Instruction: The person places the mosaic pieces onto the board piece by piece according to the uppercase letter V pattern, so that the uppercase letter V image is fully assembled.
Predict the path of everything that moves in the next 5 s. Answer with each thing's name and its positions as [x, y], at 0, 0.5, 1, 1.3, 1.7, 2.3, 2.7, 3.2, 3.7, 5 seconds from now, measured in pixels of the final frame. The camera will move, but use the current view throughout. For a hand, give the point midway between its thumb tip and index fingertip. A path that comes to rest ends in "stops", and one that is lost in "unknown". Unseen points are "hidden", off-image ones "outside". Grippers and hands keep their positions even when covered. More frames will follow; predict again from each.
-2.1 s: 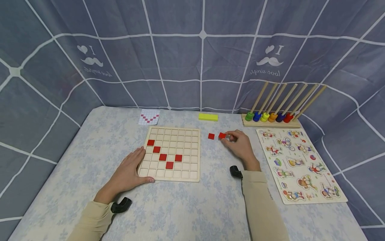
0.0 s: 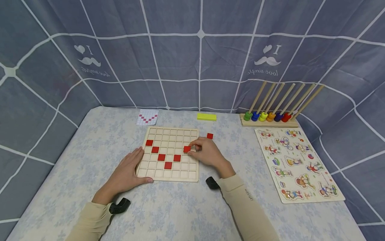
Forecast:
right hand: [186, 150] [186, 152] [185, 152] [185, 152] [184, 151] [193, 144] [208, 136] stops

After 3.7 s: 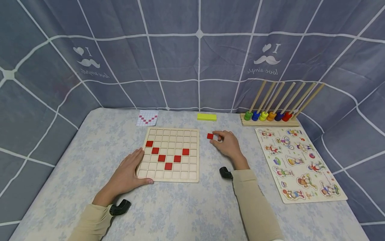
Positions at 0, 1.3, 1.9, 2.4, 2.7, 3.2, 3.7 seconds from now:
red square mosaic tile: [210, 137] [210, 137] [200, 140] [194, 145] stops
right hand: [209, 136] [210, 137] [199, 141] [193, 146] stops

